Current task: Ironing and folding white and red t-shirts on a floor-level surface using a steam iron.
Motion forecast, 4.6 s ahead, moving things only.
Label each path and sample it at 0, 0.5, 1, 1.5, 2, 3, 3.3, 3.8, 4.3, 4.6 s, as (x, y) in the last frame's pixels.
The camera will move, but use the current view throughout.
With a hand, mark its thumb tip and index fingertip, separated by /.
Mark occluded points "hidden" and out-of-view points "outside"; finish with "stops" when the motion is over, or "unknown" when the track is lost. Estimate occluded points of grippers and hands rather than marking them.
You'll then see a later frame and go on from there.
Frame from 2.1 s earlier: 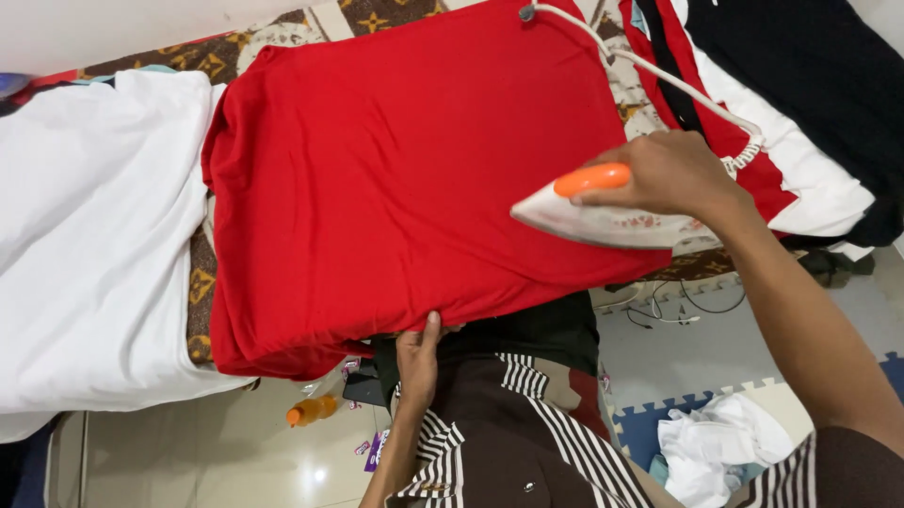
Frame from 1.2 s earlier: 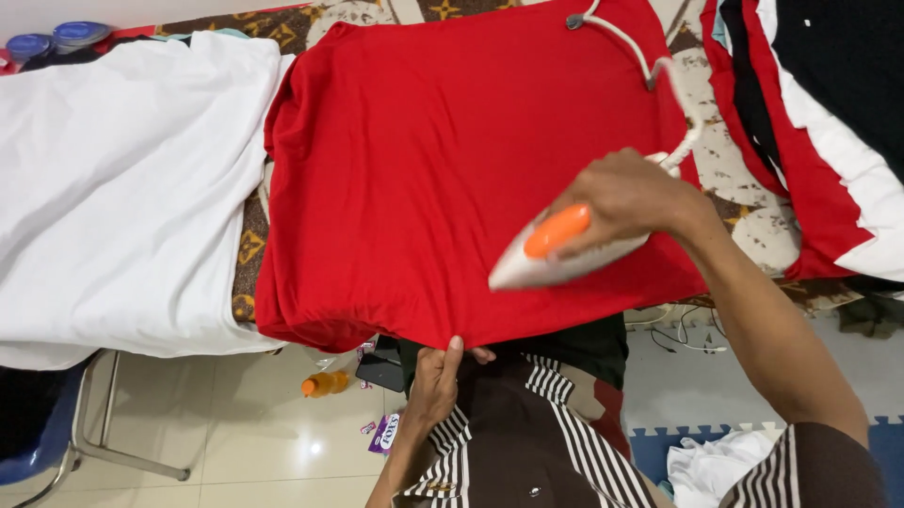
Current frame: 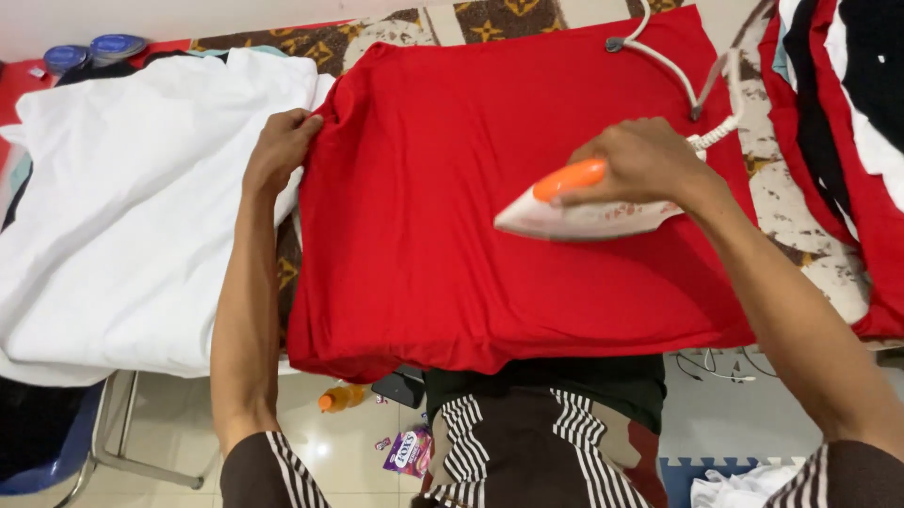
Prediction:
white iron with orange handle: (590, 203) (539, 161) (458, 97) (388, 111) (359, 107) (442, 220) (463, 82) (538, 85) (541, 194) (549, 178)
red t-shirt: (516, 190) (512, 211) (507, 215) (512, 215) (523, 216) (512, 206) (513, 206) (513, 208) (511, 200) (506, 210)
left hand: (319, 118)/(320, 125) (264, 120)/(267, 131) (280, 115)/(269, 124) (257, 104)/(258, 118) (257, 108)/(256, 114) (257, 108)/(254, 117) (257, 111)/(257, 118) stops
right hand: (563, 196)/(579, 178) (510, 154)/(537, 133) (413, 75)/(450, 59) (350, 109)/(363, 82) (307, 97)/(346, 79) (419, 229)/(428, 196) (424, 69)/(456, 42) (511, 71)/(541, 56) (533, 207)/(538, 184) (541, 178)/(549, 157)

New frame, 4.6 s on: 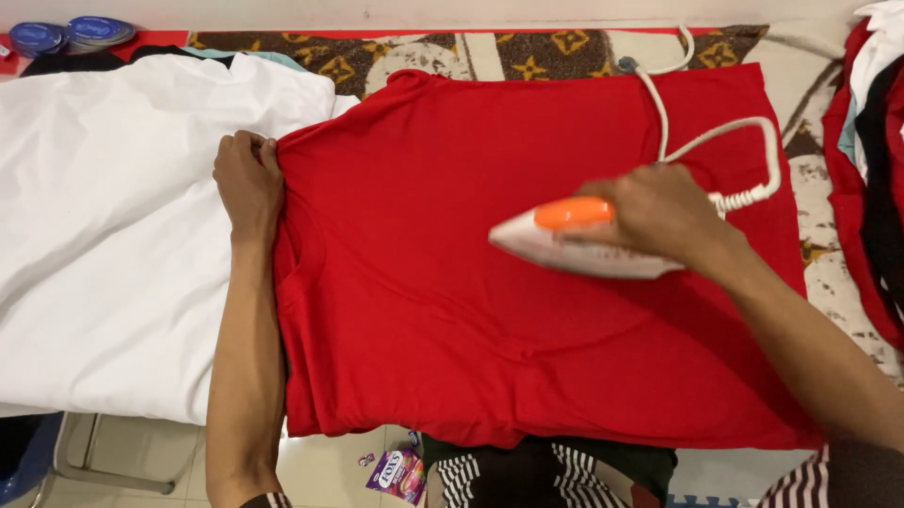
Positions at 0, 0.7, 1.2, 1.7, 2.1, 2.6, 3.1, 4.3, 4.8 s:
white iron with orange handle: (588, 237) (595, 364) (708, 108) (696, 242) (707, 324) (730, 307) (731, 283) (532, 313) (492, 239)
red t-shirt: (530, 254) (525, 245) (535, 251) (523, 251) (517, 247) (513, 234) (530, 227) (523, 222) (527, 232)
left hand: (273, 143)/(266, 152) (270, 142)/(269, 148) (278, 144)/(277, 150) (271, 141)/(267, 147) (268, 143)/(264, 149) (267, 142)/(264, 145) (284, 209)/(251, 188) (267, 331)/(267, 340) (269, 331)/(261, 341)
right hand: (580, 239)/(587, 213) (580, 428)/(565, 364) (670, 71)/(715, 56) (693, 265)/(719, 242) (722, 347)/(719, 305) (727, 326)/(751, 297) (713, 265)/(749, 249) (522, 345)/(522, 296) (457, 235)/(481, 217)

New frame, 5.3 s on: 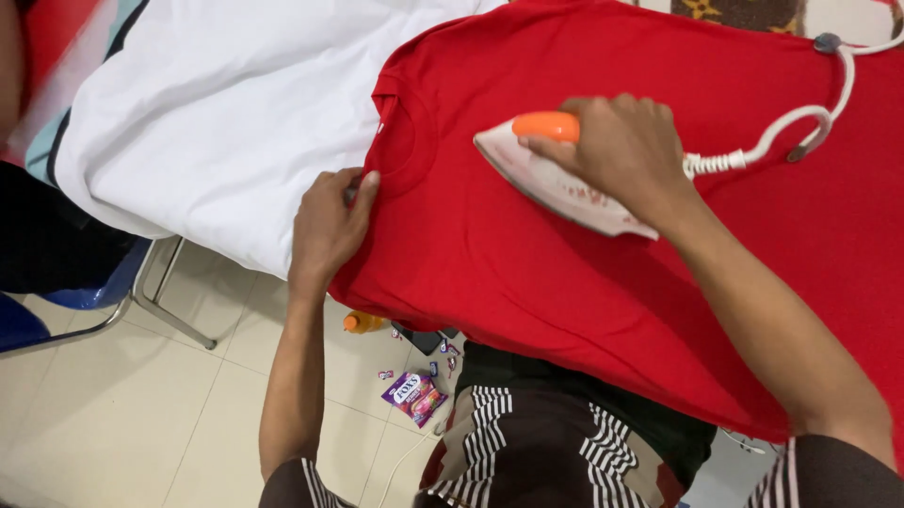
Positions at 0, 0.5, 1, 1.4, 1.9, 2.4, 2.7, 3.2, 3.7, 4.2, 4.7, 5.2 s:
white iron with orange handle: (569, 172) (489, 82) (467, 77) (501, 127) (485, 200) (407, 220) (401, 237) (421, 228) (556, 356) (598, 283) (699, 242) (688, 352)
red t-shirt: (621, 205) (615, 214) (615, 209) (616, 214) (600, 206) (578, 197) (579, 185) (597, 204) (603, 205) (631, 215) stops
left hand: (370, 176)/(362, 184) (364, 152)/(351, 142) (355, 151)/(347, 143) (354, 147)/(346, 138) (321, 183)/(318, 199) (310, 307)/(324, 311) (353, 332)/(361, 327) (325, 342)/(345, 337) (328, 345)/(345, 338) (328, 341)/(339, 329) (328, 337)/(340, 327) (325, 330)/(338, 331)
right hand: (530, 147)/(565, 135) (443, 48)/(484, 33) (420, 50)/(471, 36) (457, 115)/(512, 106) (447, 205)/(480, 186) (366, 223)/(390, 195) (364, 254)/(389, 211) (376, 238)/(423, 206) (548, 425)/(541, 373) (577, 299)/(604, 263) (680, 215)/(713, 183) (675, 403)/(662, 344)

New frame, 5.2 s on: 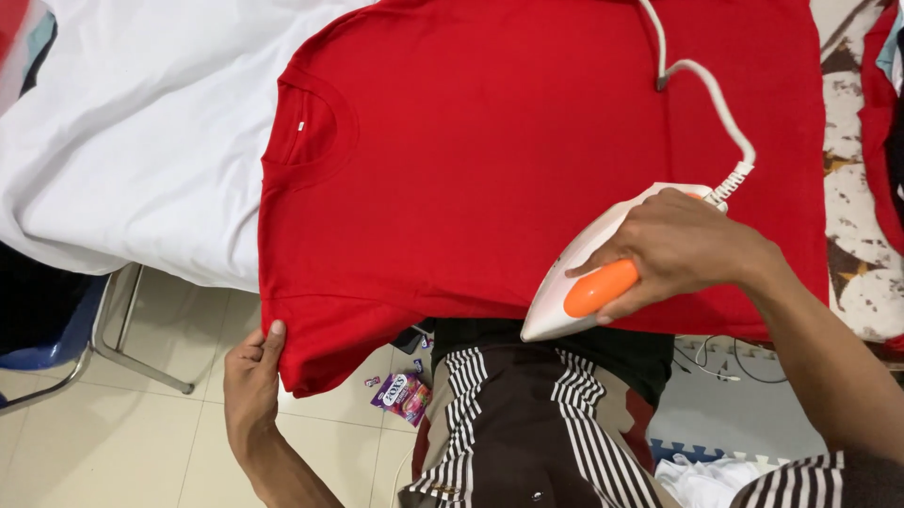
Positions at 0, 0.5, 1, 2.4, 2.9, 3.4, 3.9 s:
white iron with orange handle: (610, 265) (556, 111) (474, 55) (645, 312) (724, 143) (646, 115) (630, 52)
left hand: (276, 324)/(292, 324) (275, 326)/(286, 321) (278, 322)/(292, 324) (291, 283)/(256, 267) (427, 197)/(401, 157) outside outside
right hand: (606, 313)/(589, 266) (533, 121)/(537, 84) (435, 47)/(468, 17) (625, 365)/(624, 309) (685, 117)/(735, 97) (614, 95)/(656, 87) (601, 32)/(632, 14)

